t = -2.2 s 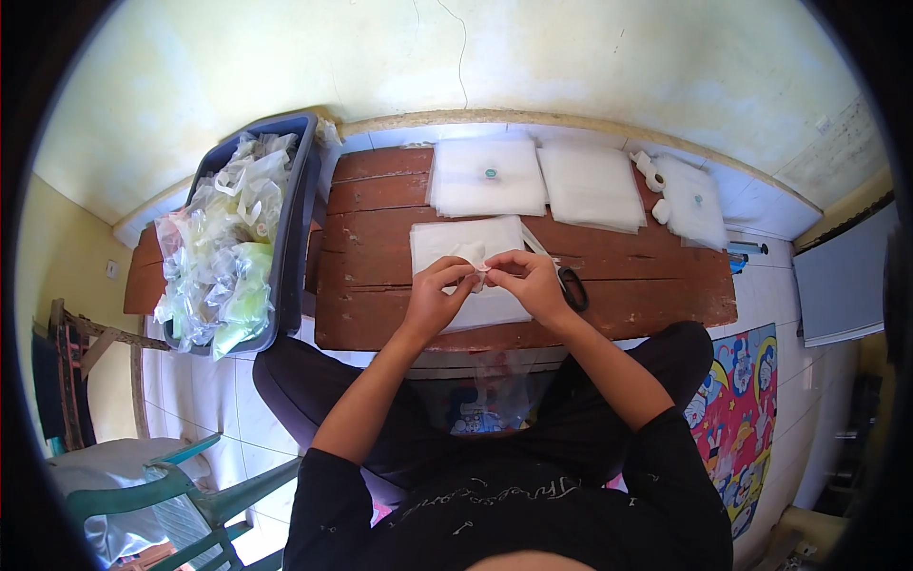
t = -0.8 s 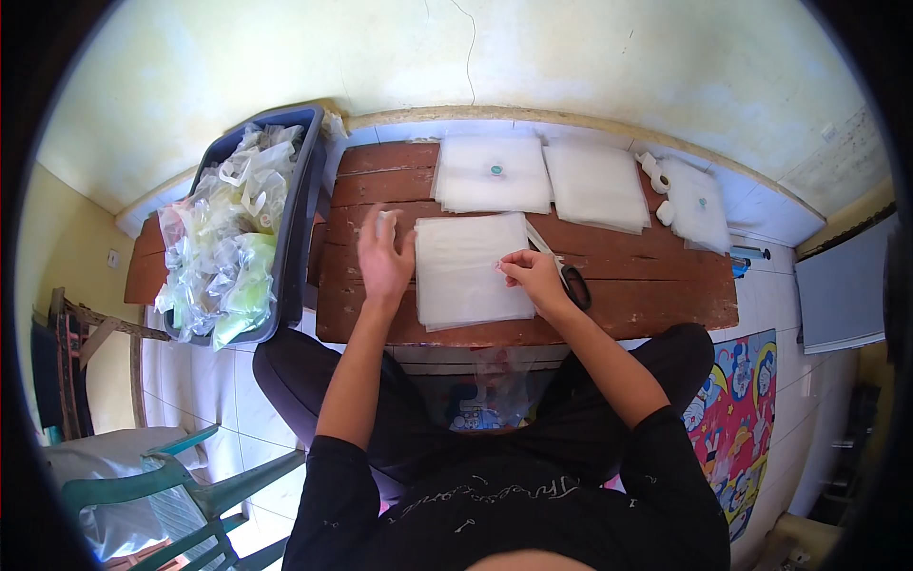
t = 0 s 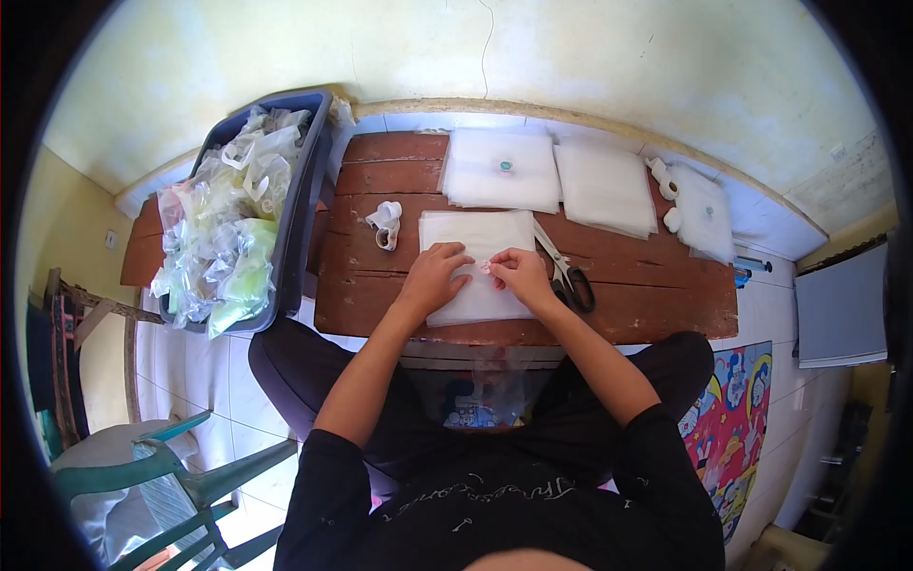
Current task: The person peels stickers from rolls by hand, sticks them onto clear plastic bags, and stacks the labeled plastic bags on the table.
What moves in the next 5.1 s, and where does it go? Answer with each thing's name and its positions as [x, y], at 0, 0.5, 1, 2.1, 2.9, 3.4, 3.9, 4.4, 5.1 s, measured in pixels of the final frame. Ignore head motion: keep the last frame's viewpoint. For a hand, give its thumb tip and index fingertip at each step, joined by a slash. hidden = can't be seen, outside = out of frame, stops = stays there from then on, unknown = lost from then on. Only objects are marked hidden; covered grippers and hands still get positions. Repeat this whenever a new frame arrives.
round pink sticker: [484, 266] [482, 271] [484, 266] [484, 266] [485, 265] [485, 265] [488, 259] [487, 259] [518, 240]
clear plastic bag: [478, 267] [478, 267] [478, 267] [478, 267] [478, 267] [478, 267] [488, 264] [486, 263] [511, 249]
left hand: [467, 279]/[470, 262] [465, 278]/[470, 261] [467, 279]/[478, 263] [461, 278]/[478, 270] [471, 281]/[480, 265] [473, 288]/[480, 258] [474, 283]/[479, 252] [472, 281]/[477, 255] [468, 274]/[467, 243]
right hand: [491, 266]/[491, 266] [487, 266]/[487, 270] [489, 262]/[490, 269] [494, 262]/[492, 266] [493, 277]/[489, 266] [523, 264]/[540, 235] [530, 251]/[538, 242] [529, 250]/[536, 240] [567, 222]/[568, 225]

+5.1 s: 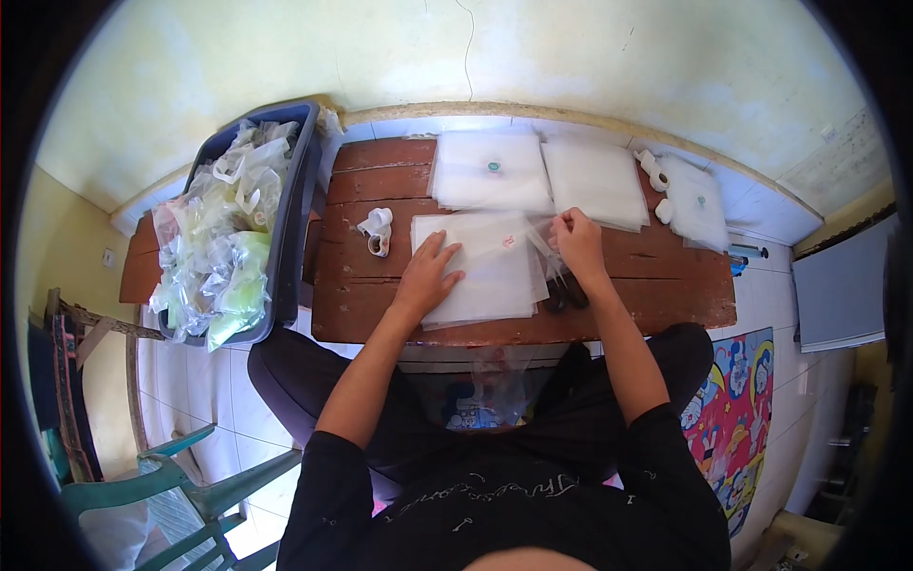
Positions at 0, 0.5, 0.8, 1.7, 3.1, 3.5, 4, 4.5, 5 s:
round pink sticker: [508, 240] [507, 239] [499, 219] [514, 131] [498, 173] [492, 163] stops
clear plastic bag: [502, 248] [501, 247] [502, 231] [509, 155] [491, 172] stops
left hand: [460, 276]/[458, 246] [459, 272]/[457, 245] [460, 253]/[451, 230] [466, 158]/[459, 116] [468, 217]/[462, 196] [467, 208]/[468, 192] [469, 212]/[468, 194] [465, 260]/[462, 250] [383, 248]/[368, 225]
right hand: [556, 219]/[558, 222] [548, 232]/[548, 219] [551, 216]/[544, 193] [559, 153]/[556, 133] [541, 205]/[546, 188] [538, 184]/[540, 173] [532, 202]/[534, 196] [493, 237]/[494, 231] [407, 266]/[401, 246]

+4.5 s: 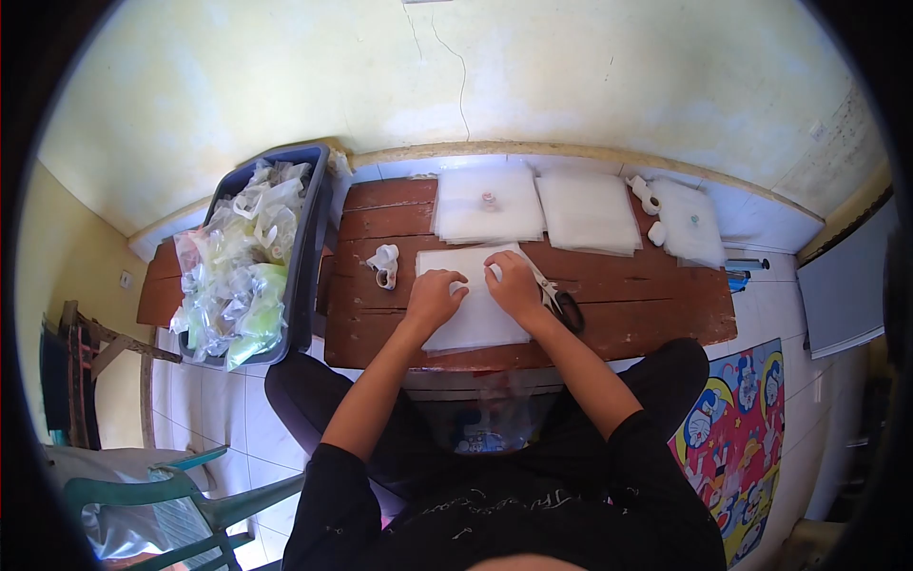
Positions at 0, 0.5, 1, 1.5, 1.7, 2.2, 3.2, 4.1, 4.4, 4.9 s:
white sticker roll strip: [384, 264] [384, 262] [400, 263] [479, 277] [477, 283] [481, 290] [486, 296] [486, 284] [485, 284] [481, 293]
left hand: [465, 291]/[462, 282] [390, 281]/[376, 260] [408, 275]/[399, 262] [481, 301]/[478, 282] [487, 306]/[484, 292] [490, 303]/[482, 289] [486, 297]/[489, 295] stops
right hand: [489, 269]/[490, 263] [411, 297]/[406, 279] [414, 283]/[407, 265] [488, 291]/[491, 276] [491, 294]/[494, 281] [492, 287]/[493, 278] [494, 288]/[491, 277] [494, 297]/[492, 286] stops

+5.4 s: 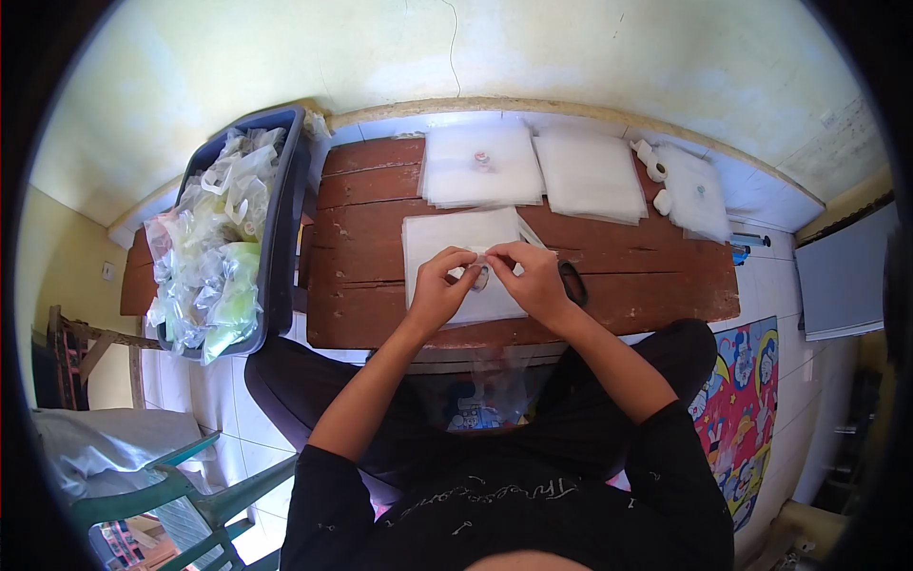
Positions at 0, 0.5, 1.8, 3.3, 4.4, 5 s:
white sticker roll strip: [478, 268] [468, 257] [385, 224] [384, 233] stops
round pink and red sticker: [481, 257] [480, 240] [439, 244] [484, 251] [469, 266] [471, 266]
left hand: [477, 268]/[480, 259] [470, 264]/[470, 247] [419, 244]/[401, 227] [451, 269]/[446, 244] [453, 286]/[463, 267] [458, 283]/[468, 269]
right hand: [492, 260]/[491, 254] [490, 251]/[485, 239] [456, 284]/[449, 240] [486, 251]/[489, 258] [477, 265]/[478, 270] [476, 266]/[477, 271]

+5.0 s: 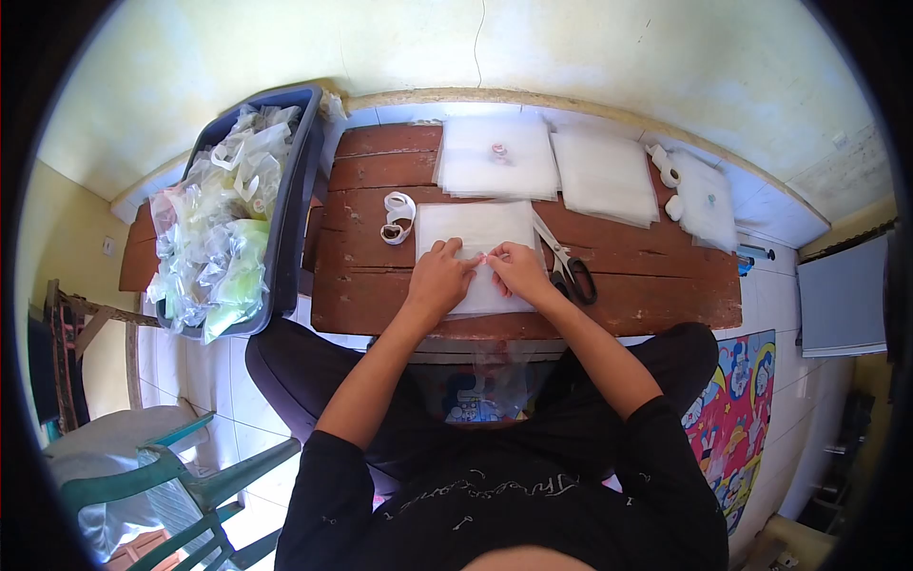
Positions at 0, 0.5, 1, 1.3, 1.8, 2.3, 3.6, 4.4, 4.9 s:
round pink and red sticker: [484, 257] [480, 256] [480, 256] [480, 256] [485, 256] [494, 254] hidden [501, 162] [500, 163]
clear plastic bag: [475, 258] [475, 258] [475, 258] [475, 258] [483, 257] [490, 252] [529, 183] [501, 162] [497, 159]
left hand: [470, 273]/[480, 260] [470, 276]/[481, 260] [466, 276]/[466, 246] [467, 278]/[468, 251] [468, 272]/[472, 253] [469, 257]/[468, 238] [489, 199]/[480, 202] [462, 161]/[457, 159] [469, 174]/[463, 164]
right hand: [488, 258]/[489, 262] [488, 270]/[490, 253] [524, 248]/[538, 230] [526, 249]/[543, 231] [530, 243]/[539, 222] [531, 228]/[532, 212] [559, 162]/[555, 145] [553, 154]/[557, 148] [545, 165]/[546, 157]

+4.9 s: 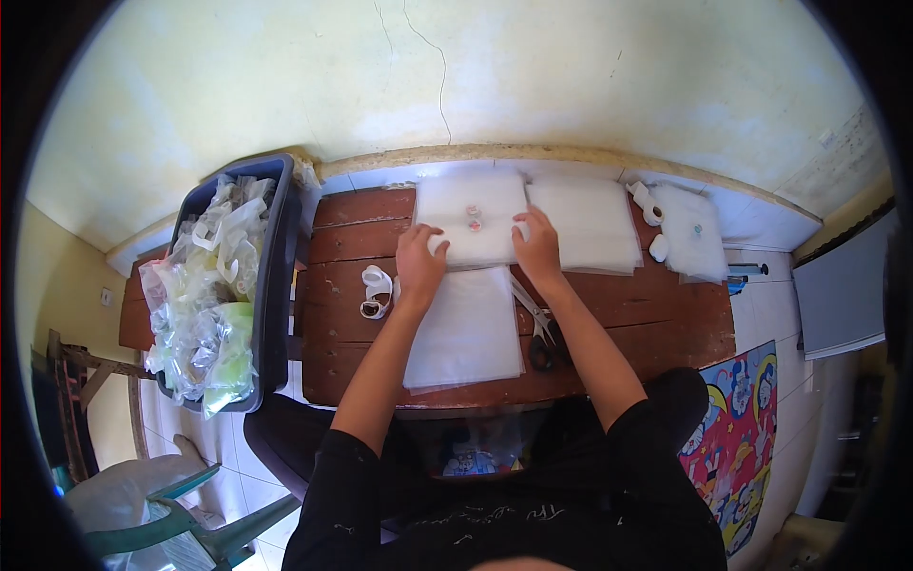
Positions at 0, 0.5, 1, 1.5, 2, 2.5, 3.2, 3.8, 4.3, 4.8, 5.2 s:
white sticker roll strip: [375, 291] [375, 291] [375, 291] [375, 291] [376, 291] [392, 298] [470, 328] [473, 331] [468, 338] [470, 340] [462, 336]
left hand: [442, 243]/[436, 233] [458, 267]/[452, 240] [453, 265]/[446, 241] [427, 310]/[421, 298] [382, 318]/[378, 300] [408, 311]/[395, 293] [480, 345]/[473, 331] [471, 339]/[475, 336] [472, 344]/[472, 338] [472, 341]/[471, 334] [466, 340]/[466, 333]
right hand: [519, 226]/[520, 217] [491, 262]/[496, 238] [486, 261]/[492, 237] [450, 304]/[448, 288] [405, 331]/[392, 312] [419, 330]/[404, 304] [487, 335]/[485, 327] [483, 341]/[480, 330] [482, 347]/[479, 338] [485, 338]/[485, 330] [487, 335]/[481, 329]

